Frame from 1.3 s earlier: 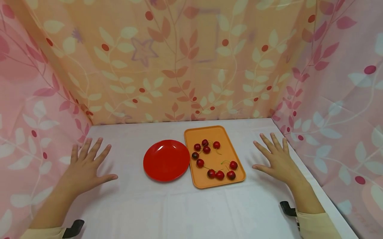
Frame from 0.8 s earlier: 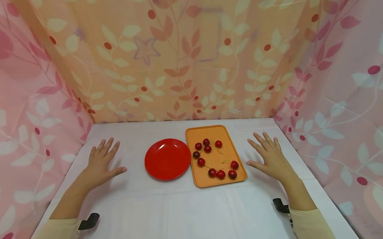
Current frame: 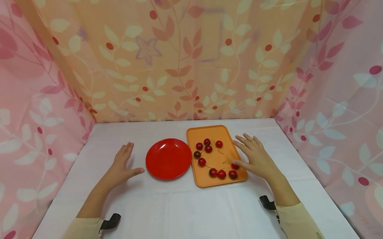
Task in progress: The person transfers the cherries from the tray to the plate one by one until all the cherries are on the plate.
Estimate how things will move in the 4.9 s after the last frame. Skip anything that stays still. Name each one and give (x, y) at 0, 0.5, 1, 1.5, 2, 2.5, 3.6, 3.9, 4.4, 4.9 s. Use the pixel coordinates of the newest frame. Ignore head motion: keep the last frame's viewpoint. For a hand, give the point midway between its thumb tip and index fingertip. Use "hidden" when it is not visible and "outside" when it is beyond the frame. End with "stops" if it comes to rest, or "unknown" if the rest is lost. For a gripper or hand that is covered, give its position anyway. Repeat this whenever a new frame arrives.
red cherry: (221, 175) (221, 175) (221, 175) (221, 175) (221, 175) (221, 175) (212, 161) (202, 156) (188, 154) (175, 155)
left hand: (136, 157) (145, 157) (150, 159) (151, 161) (152, 163) stops
right hand: (233, 153) (224, 155) (216, 158) (211, 163) (211, 168) (213, 170) (209, 154) (203, 149) (188, 146) (174, 147)

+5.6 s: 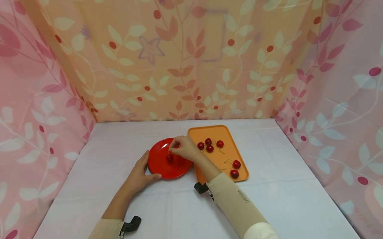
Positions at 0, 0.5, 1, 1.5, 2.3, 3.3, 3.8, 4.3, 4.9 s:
right hand: (168, 150) (172, 150) (182, 146) (197, 148) (220, 157) (229, 162) (231, 164) (231, 166) (228, 167)

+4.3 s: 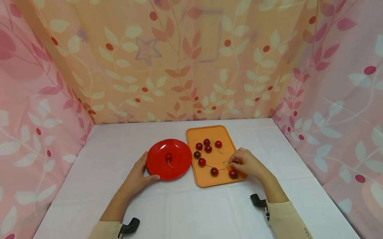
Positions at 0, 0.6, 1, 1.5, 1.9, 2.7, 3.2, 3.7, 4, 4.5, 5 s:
dark red cherry: (233, 174) (233, 174) (233, 173) (226, 174) (220, 167) (200, 157) (188, 157) (178, 158) (174, 160) (172, 163) (172, 163)
right hand: (229, 166) (226, 167) (226, 166) (227, 166) (226, 161) (206, 150) (195, 149) (184, 150) (179, 152) (177, 154) (177, 154)

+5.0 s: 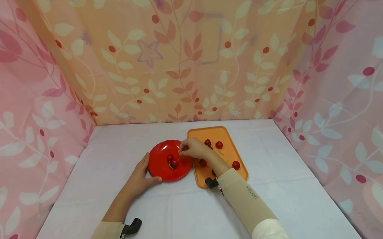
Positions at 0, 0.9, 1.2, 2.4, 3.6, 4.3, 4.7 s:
red cherry: (236, 165) (236, 165) (236, 165) (236, 165) hidden (232, 162) (228, 158)
right hand: (178, 155) (198, 145) (206, 145) (222, 157) (223, 165) (225, 159) (227, 155)

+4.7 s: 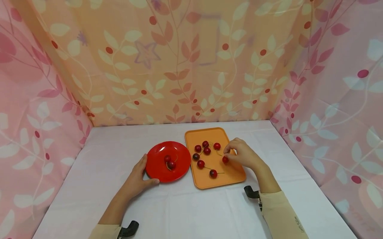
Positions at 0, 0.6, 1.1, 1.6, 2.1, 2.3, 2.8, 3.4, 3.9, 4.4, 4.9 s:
red cherry: (226, 159) (217, 155) (208, 152) (199, 149) (191, 148) (186, 148) (175, 152) (173, 157) stops
right hand: (224, 156) (224, 152) (216, 149) (209, 145) (200, 143) (195, 142) (182, 145) (178, 149) (178, 153) (178, 155) (189, 146)

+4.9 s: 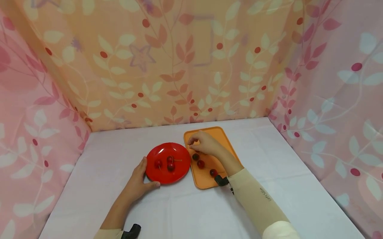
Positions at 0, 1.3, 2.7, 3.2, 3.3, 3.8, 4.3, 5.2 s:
red cherry: (215, 145) (215, 145) (215, 145) (215, 146) (214, 146) (211, 148) (211, 148) (204, 145)
right hand: (188, 147) (217, 149) (217, 155) (218, 155) (218, 154) (219, 149) (219, 147) (213, 144)

